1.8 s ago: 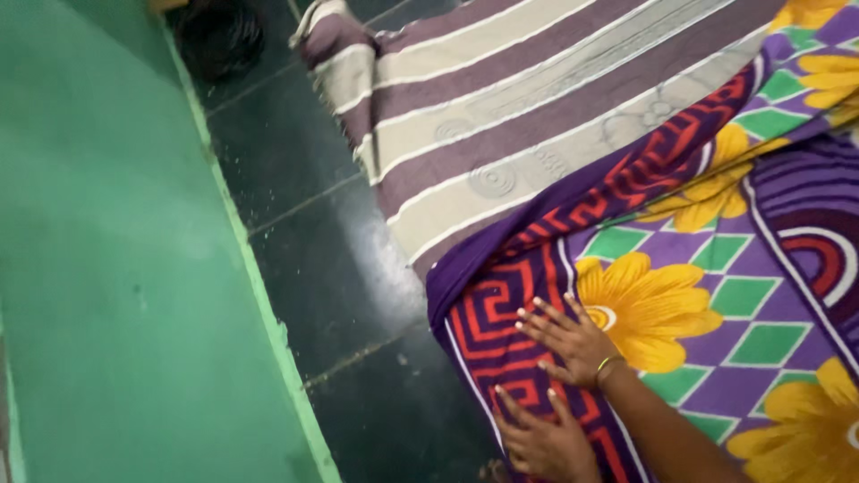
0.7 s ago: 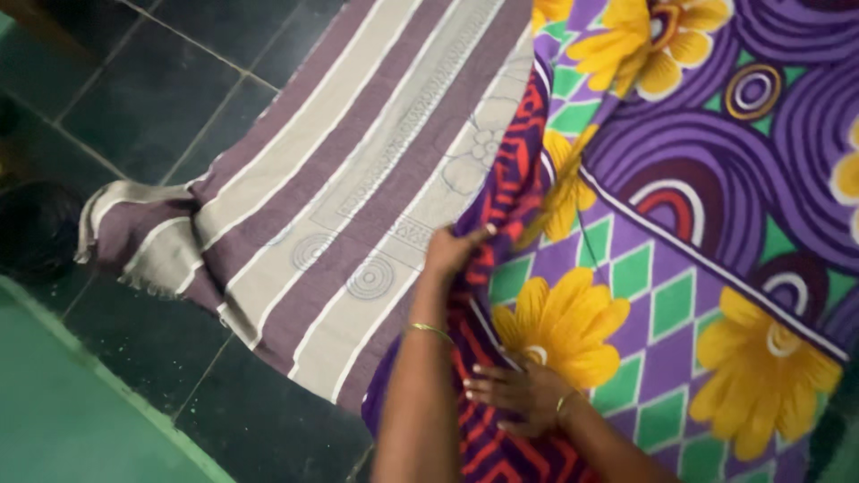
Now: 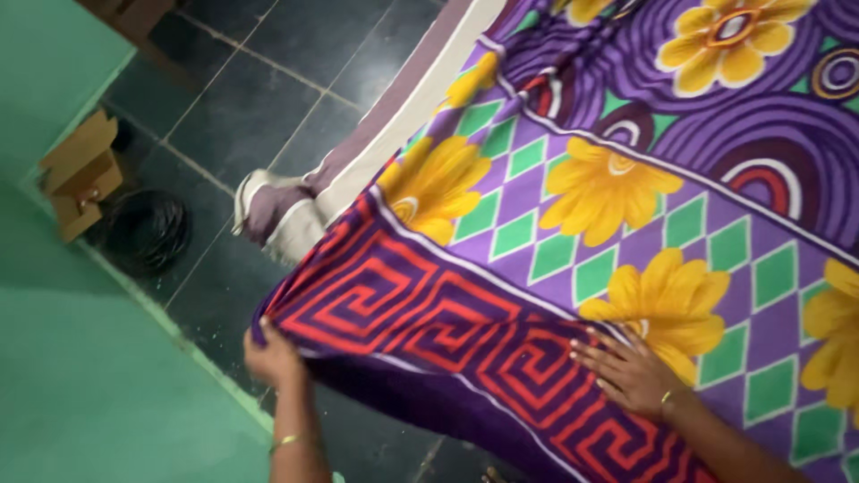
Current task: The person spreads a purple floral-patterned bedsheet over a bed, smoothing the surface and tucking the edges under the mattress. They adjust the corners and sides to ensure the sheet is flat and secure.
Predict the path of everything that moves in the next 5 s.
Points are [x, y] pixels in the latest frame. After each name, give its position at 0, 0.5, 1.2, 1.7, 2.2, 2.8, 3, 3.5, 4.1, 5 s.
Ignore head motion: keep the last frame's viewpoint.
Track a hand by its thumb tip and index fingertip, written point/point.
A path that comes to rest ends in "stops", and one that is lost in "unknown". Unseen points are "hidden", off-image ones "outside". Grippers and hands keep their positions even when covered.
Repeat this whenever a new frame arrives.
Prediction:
purple floral bedsheet: [617, 221] [580, 243] [549, 236] [582, 207] [609, 182] [572, 179] [525, 170] [514, 178] [534, 149] [561, 123]
left hand: [266, 316]/[258, 323] [214, 287]/[208, 294] [271, 303]/[241, 298] [427, 261]/[410, 241] [425, 264]/[408, 242] [427, 264]/[409, 242] [431, 264]/[413, 243] [429, 262]/[409, 240] [426, 262]/[407, 240] [367, 205]/[356, 192]
right hand: [597, 385]/[575, 354] [418, 400]/[407, 350] [434, 286]/[445, 250] [449, 278]/[452, 252] [600, 192]/[610, 174] [589, 187]/[591, 185] [414, 213]/[420, 209] [447, 201]/[469, 174] [427, 218]/[456, 185] [433, 207]/[452, 184]

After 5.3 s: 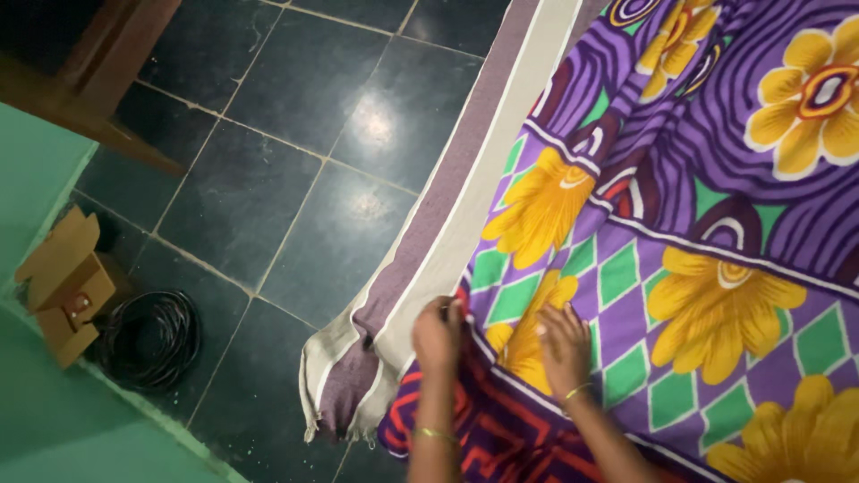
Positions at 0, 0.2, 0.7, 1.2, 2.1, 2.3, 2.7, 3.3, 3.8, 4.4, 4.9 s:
purple floral bedsheet: [678, 255] [689, 255] [700, 265] [696, 267] [442, 293] [442, 290] [521, 263] [586, 251] [590, 247] [578, 187] [577, 160]
left hand: [456, 304]/[453, 304] [554, 368]/[559, 365] [482, 325]/[470, 321] [475, 293]/[473, 309] [27, 459]/[32, 457] [54, 458]/[54, 460] [220, 360]/[192, 353] [442, 317]/[422, 292] [424, 281]/[389, 263] [414, 271]/[390, 272] [416, 275]/[393, 273]
right hand: [540, 328]/[537, 311] [619, 305]/[609, 297] [578, 320]/[582, 303] [598, 335]/[601, 322] [406, 373]/[405, 333] [374, 388]/[370, 345] [381, 388]/[383, 347] [534, 335]/[544, 314] [497, 241]/[513, 213] [467, 237]/[488, 212] [465, 234]/[485, 207]

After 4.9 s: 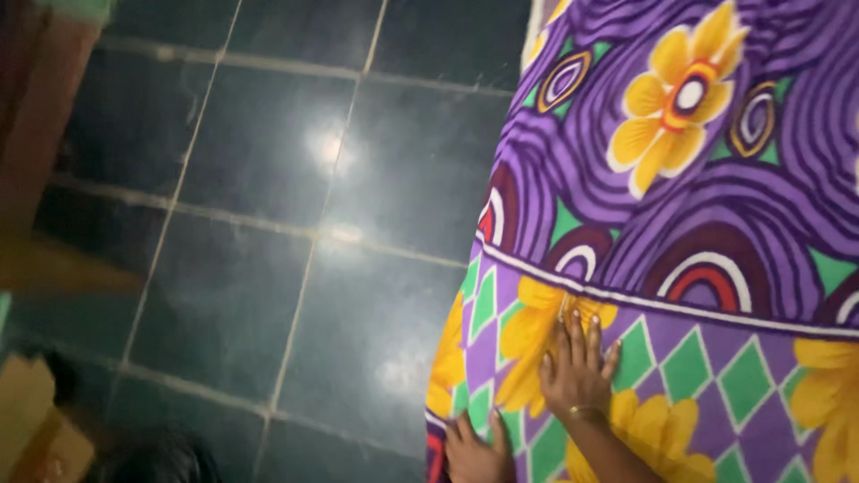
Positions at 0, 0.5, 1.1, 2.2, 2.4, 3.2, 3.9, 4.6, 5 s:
purple floral bedsheet: [664, 248] [703, 310] [705, 296] [687, 237] [687, 223] [644, 195] [678, 205] [671, 186] [723, 160]
left hand: [494, 407]/[462, 403] [485, 407]/[454, 408] [478, 411]/[447, 410] [539, 129]/[501, 109] [570, 126]/[533, 85] [433, 57]/[431, 52] [621, 200]/[639, 154] [599, 109]/[596, 66] [605, 94]/[604, 50]
right hand: [546, 353]/[561, 315] [543, 353]/[562, 315] [546, 353]/[565, 318] [612, 181]/[639, 160] [637, 165]/[671, 152] [564, 141]/[577, 128] [553, 235]/[568, 221] [594, 169]/[629, 150] [597, 170]/[631, 152]

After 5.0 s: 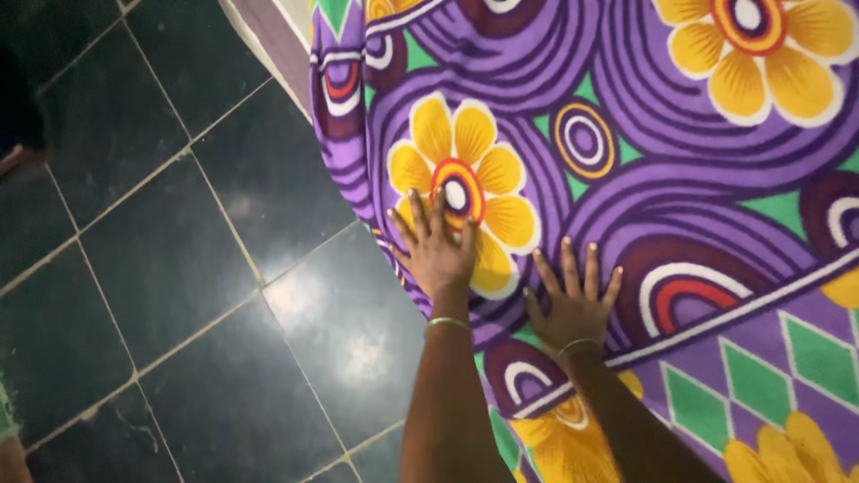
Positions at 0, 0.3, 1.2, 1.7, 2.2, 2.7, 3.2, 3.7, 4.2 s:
purple floral bedsheet: [617, 208] [618, 181] [516, 69] [531, 53] [519, 16] outside [408, 7] outside outside
left hand: [472, 223]/[438, 190] [472, 221]/[438, 189] [464, 214]/[431, 185] [465, 215]/[426, 181] outside [200, 33]/outside [199, 73]/[178, 34] [328, 9]/outside outside
right hand: [527, 291]/[538, 252] [526, 291]/[538, 251] [456, 135]/[471, 99] [434, 109]/[445, 74] [437, 107]/[449, 74] [386, 87]/[398, 49] [324, 108]/[324, 70] [324, 109]/[331, 78] outside

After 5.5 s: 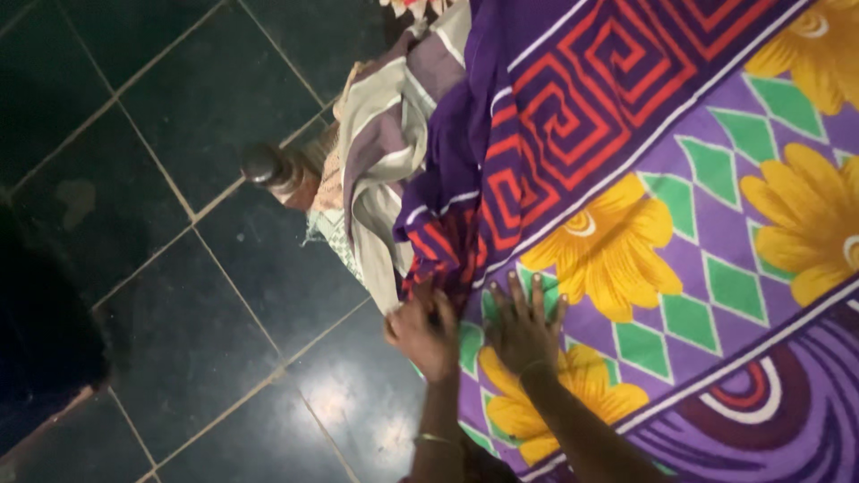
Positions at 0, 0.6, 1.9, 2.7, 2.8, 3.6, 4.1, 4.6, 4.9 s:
purple floral bedsheet: [658, 228] [650, 225] [471, 241] [514, 229] [514, 227] [585, 209] [628, 152] [656, 69] [684, 32]
left hand: [440, 295]/[426, 284] [370, 168]/[363, 113] [157, 235]/[100, 213] [380, 194]/[345, 144] [379, 185]/[339, 135] [509, 219]/[521, 172] [545, 70]/[563, 29] outside outside
right hand: [488, 321]/[495, 286] [489, 303]/[504, 272] [295, 307]/[296, 257] [444, 248]/[468, 211] [445, 245]/[469, 209] [448, 257]/[486, 218] [447, 255]/[470, 218] [541, 93]/[590, 77] outside

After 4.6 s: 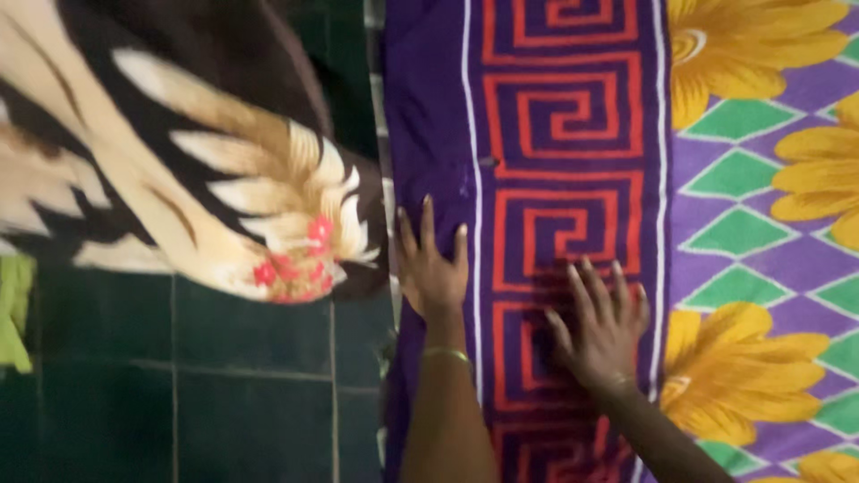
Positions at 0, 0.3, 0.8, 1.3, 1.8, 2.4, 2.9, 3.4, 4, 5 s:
purple floral bedsheet: [631, 235] [617, 188] [613, 204] [607, 262] [577, 333] [544, 393] [506, 386] [493, 465] outside outside
left hand: [463, 227]/[424, 197] [444, 217]/[400, 199] [435, 221]/[407, 203] [434, 226]/[402, 208] [438, 231]/[402, 212] [446, 252]/[409, 216] [444, 300]/[417, 252] [418, 332]/[413, 282] outside outside
right hand: [551, 315]/[575, 271] [442, 181]/[477, 150] [447, 171]/[480, 148] [472, 299]/[498, 263] [468, 339]/[496, 305] [467, 346]/[497, 316] [438, 388]/[460, 347] [401, 455]/[431, 414] outside outside

